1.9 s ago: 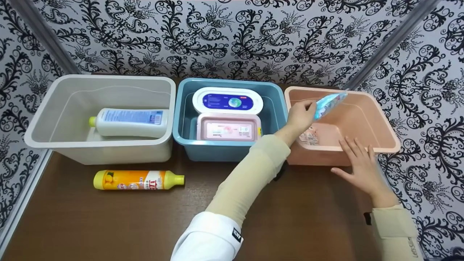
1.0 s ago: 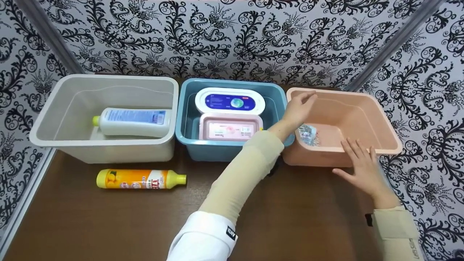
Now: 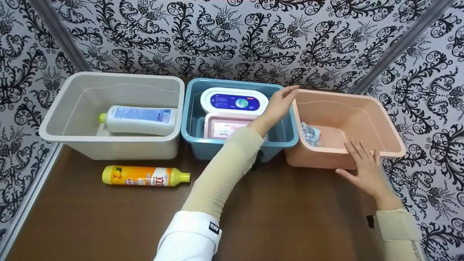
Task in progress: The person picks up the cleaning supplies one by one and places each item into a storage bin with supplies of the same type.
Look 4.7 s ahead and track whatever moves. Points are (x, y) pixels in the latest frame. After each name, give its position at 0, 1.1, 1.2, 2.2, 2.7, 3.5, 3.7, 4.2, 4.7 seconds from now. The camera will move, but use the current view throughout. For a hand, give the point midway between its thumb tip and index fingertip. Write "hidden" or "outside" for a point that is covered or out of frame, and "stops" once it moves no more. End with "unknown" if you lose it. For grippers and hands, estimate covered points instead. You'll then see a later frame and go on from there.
left hand: (300, 89) (269, 78) (267, 80) (221, 120) (206, 147) (178, 174) (174, 176) (164, 177) (160, 176)

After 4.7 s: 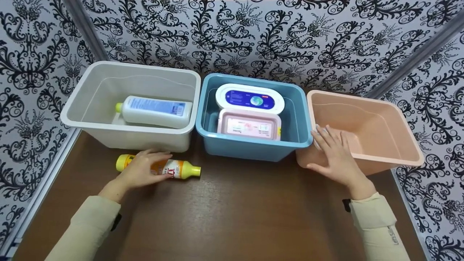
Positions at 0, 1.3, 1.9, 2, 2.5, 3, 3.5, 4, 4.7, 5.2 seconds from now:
left hand: (172, 168) (156, 168) (152, 168) (151, 167) (147, 168) (146, 172) (148, 174) (147, 174) (144, 173) (142, 172)
right hand: (311, 151) (281, 148) stops

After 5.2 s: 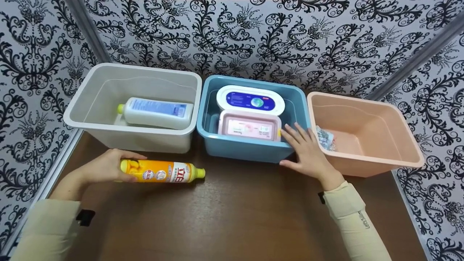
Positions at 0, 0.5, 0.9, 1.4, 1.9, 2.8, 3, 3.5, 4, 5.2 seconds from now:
orange and yellow dish soap bottle: (160, 171) (157, 165) (150, 156) (142, 140) (133, 121) (126, 104) (124, 103) (134, 111) (142, 114) (150, 119)
left hand: (143, 172) (138, 165) (128, 156) (120, 140) (109, 122) (102, 101) (102, 99) (116, 100) (130, 103) (148, 115)

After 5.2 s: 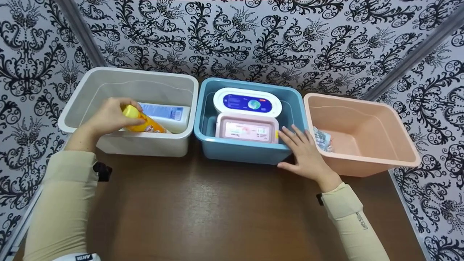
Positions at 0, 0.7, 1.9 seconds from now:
orange and yellow dish soap bottle: (146, 123) (150, 126) (152, 131)

